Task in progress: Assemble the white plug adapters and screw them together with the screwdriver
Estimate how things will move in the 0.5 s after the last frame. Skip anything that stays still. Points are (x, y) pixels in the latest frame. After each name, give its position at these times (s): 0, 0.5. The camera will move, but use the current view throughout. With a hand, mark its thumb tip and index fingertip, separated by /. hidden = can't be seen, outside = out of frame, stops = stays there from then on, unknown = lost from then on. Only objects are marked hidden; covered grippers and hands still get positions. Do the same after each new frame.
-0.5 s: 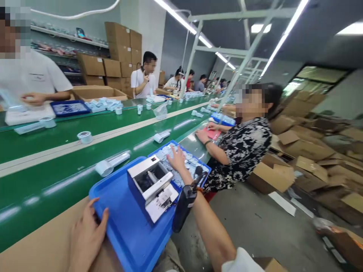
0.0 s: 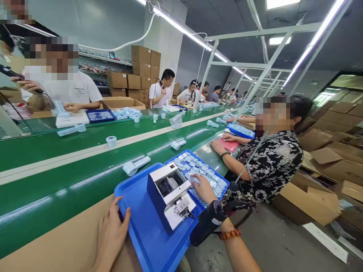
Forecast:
right hand: (189, 181)/(191, 177) (193, 175)/(196, 172)

